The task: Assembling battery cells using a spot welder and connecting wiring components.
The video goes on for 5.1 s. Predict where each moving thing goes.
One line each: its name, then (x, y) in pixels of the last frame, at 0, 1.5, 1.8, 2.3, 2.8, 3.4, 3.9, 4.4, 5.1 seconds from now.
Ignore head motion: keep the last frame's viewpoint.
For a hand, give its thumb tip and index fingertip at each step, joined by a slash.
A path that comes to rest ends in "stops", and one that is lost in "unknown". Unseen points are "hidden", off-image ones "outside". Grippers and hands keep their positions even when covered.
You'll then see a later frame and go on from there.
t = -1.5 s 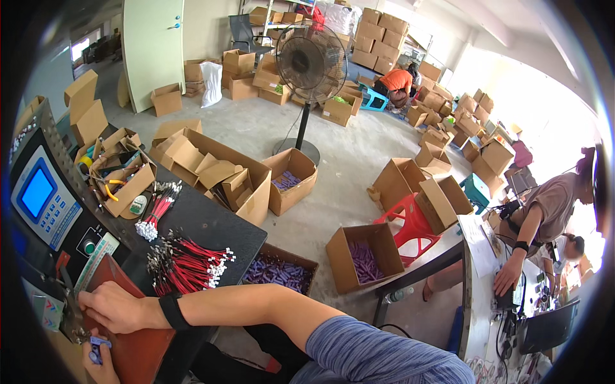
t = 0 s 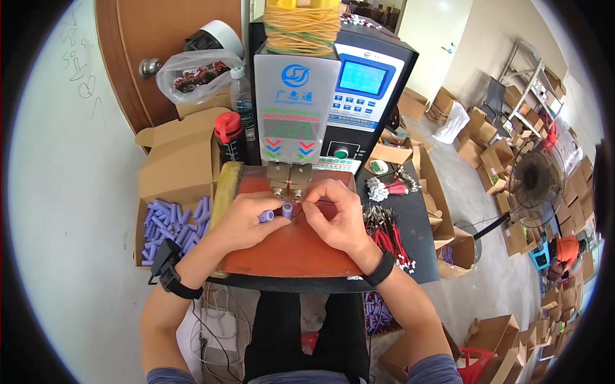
purple battery cell: (287, 210) (291, 207) (293, 206) (299, 206) hidden hidden hidden hidden hidden
purple battery cell: (266, 217) (273, 211) (274, 209) (244, 197) (239, 200) (260, 206) (276, 204) (285, 209) (293, 206)
purple battery cell: hidden hidden hidden hidden hidden (249, 206) (259, 204) (268, 211) (275, 214)
red and black wire lead: hidden hidden hidden hidden hidden hidden (404, 241) (413, 225) (316, 199)
left hand: (288, 223)/(289, 206) (290, 218)/(290, 206) (291, 218)/(290, 205) (263, 207)/(256, 198) (271, 205)/(250, 204) (273, 214)/(270, 208) (283, 219)/(280, 204) (288, 218)/(289, 204) (292, 220)/(292, 206)
right hand: (308, 203)/(312, 201) (304, 207)/(309, 205) (306, 205)/(310, 203) (303, 200)/(312, 197) (431, 290)/(433, 288) (398, 238)/(402, 241) (404, 237)/(404, 240) (428, 240)/(416, 227) (309, 199)/(309, 197)

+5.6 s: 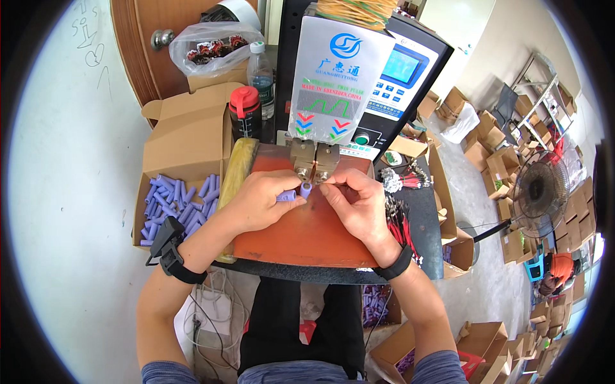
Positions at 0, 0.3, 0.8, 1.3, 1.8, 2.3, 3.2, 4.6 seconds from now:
red and black wire lead: (330, 184) (332, 183) (325, 181) (369, 196) (328, 187) (321, 192) (319, 186) (320, 187)
left hand: (302, 204)/(300, 193) (303, 204)/(303, 190) (303, 196)/(306, 181) (302, 202)/(307, 188) (302, 198)/(299, 188) (303, 200)/(302, 191) (303, 200)/(306, 189) (304, 199)/(306, 188)
right hand: (325, 187)/(325, 182) (328, 185)/(327, 180) (336, 192)/(325, 171) (326, 194)/(323, 177) (325, 190)/(328, 183) (327, 191)/(330, 190) (329, 188)/(332, 192) (326, 189)/(331, 196)

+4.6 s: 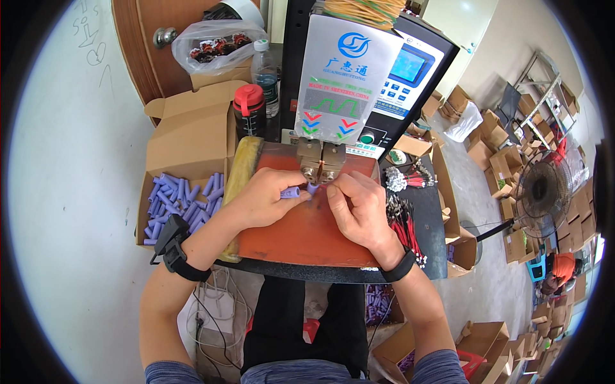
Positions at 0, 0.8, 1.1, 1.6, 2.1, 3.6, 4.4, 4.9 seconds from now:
purple battery cell: (312, 188) (310, 188) (301, 192) (302, 186) (312, 187) (297, 201) (362, 326) (351, 338)
purple battery cell: (290, 193) (289, 194) (286, 181) (282, 179) (287, 191) (274, 199) (347, 335) (337, 346)
red and black wire lead: (325, 185) (324, 184) (317, 186) (330, 186) (333, 182) (310, 205) (359, 307) (328, 305)
yellow-handled pliers: hidden hidden hidden hidden hidden (390, 118) (400, 315) (408, 321)
left hand: (308, 198)/(311, 187) (308, 197)/(311, 186) (303, 183)/(308, 172) (300, 181)/(304, 173) (310, 194)/(315, 182) (300, 217)/(295, 199) (367, 335)/(365, 327) (356, 341)/(354, 333)
right hand: (331, 188)/(336, 194) (330, 188)/(336, 191) (328, 194)/(331, 185) (333, 189)/(336, 188) (335, 188)/(339, 186) (387, 119)/(393, 124) (405, 339)/(400, 335) (390, 333)/(386, 329)

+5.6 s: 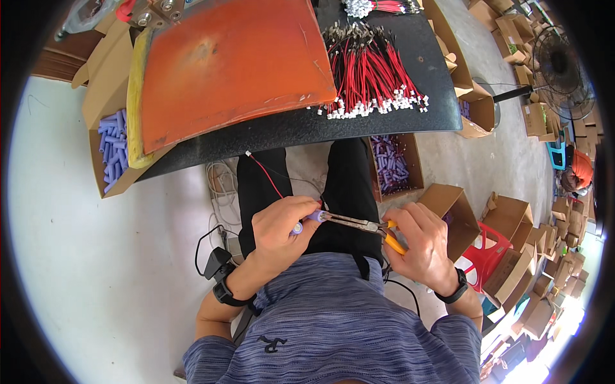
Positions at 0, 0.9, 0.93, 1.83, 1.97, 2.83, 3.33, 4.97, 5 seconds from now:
purple battery cell: (316, 216) (312, 266) (312, 267) (309, 254) (306, 251) (311, 247) (304, 235) (297, 222) (298, 224)
purple battery cell: (297, 228) (288, 267) (289, 268) (291, 260) (288, 257) (293, 250) (287, 241) (280, 229) (280, 233)
red and black wire lead: (267, 176) (300, 231) (302, 231) (276, 226) (279, 220) (295, 211) (284, 202) (291, 197) (294, 198)
yellow-handled pliers: (377, 228) (370, 265) (369, 266) (359, 257) (355, 258) (367, 230) (352, 235) (379, 180) (381, 181)
left hand: (320, 214)/(315, 206) (322, 275)/(314, 262) (322, 277)/(314, 264) (323, 258)/(311, 251) (320, 256)/(307, 248) (323, 249)/(310, 246) (318, 238)/(305, 233) (302, 229)/(297, 218) (302, 230)/(298, 219)
right hand: (394, 236)/(392, 221) (389, 270)/(380, 259) (388, 271)/(379, 260) (377, 263)/(368, 245) (371, 265)/(364, 247) (366, 250)/(363, 246) (357, 262)/(342, 252) (389, 188)/(378, 197) (392, 183)/(380, 192)

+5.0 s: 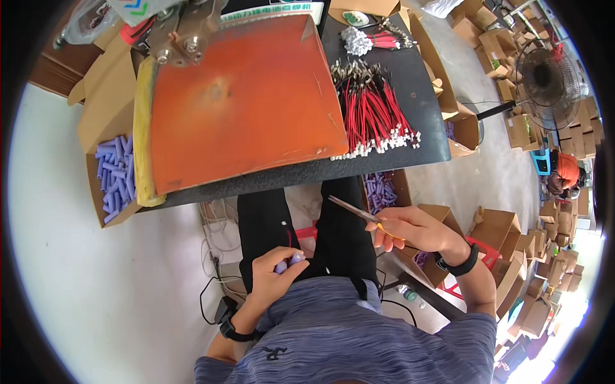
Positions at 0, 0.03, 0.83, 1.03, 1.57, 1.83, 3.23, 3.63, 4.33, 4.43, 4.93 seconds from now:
purple battery cell: (297, 259) (297, 262) (260, 273) (245, 245) (231, 188) (220, 160) (213, 83) (210, 81) (210, 83) (210, 82) (221, 82)
purple battery cell: (281, 267) (281, 270) (243, 287) (220, 267) (191, 205) (179, 173) (189, 101) stops
red and black wire lead: (289, 236) (293, 237) (289, 253) (303, 216) (294, 189) (276, 183) (237, 63) (237, 67) (235, 72) (237, 72) (255, 62)
left hand: (302, 265)/(296, 255) (302, 266)/(297, 257) (260, 278)/(258, 266) (251, 257)/(245, 232) (218, 189)/(234, 167) (205, 157)/(221, 143) (215, 99)/(218, 75) (211, 98)/(217, 75) (212, 99)/(216, 76) (212, 98)/(216, 76) (212, 94)/(213, 80)
right hand: (382, 227)/(372, 234) (385, 223)/(374, 230) outside (390, 12)/(387, 7) (334, 272)/(327, 272) (290, 222)/(268, 219) (235, 65)/(228, 59) (234, 73)/(231, 69) (229, 75)/(228, 73) (229, 75)/(227, 72) (246, 71)/(244, 66)

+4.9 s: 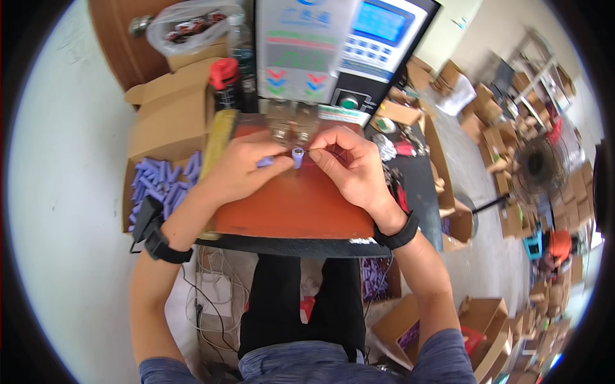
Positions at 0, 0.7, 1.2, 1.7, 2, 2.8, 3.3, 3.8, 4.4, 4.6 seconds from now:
purple battery cell: (265, 162) (245, 162) (267, 160) (278, 160) (283, 161) (285, 160) (284, 156) (284, 156) (284, 154) (262, 156)
red and black wire lead: hidden hidden (411, 214) (413, 197) (418, 201) (331, 161) (309, 154) (315, 154) (315, 156) (322, 148)
left hand: (286, 164)/(287, 152) (266, 162)/(233, 172) (277, 168)/(268, 163) (284, 177)/(284, 160) (287, 176)/(284, 164) (283, 169)/(286, 155) (286, 170)/(274, 164) (284, 169)/(279, 163) (285, 167)/(280, 159) (275, 150)/(276, 144)
right hand: (318, 156)/(318, 152) (405, 210)/(408, 210) (414, 199)/(415, 204) (418, 198)/(413, 199) (418, 199)/(418, 200) (330, 155)/(331, 156) (303, 156)/(303, 154) (298, 155)/(298, 152) (299, 159)/(303, 149) (307, 152)/(314, 140)

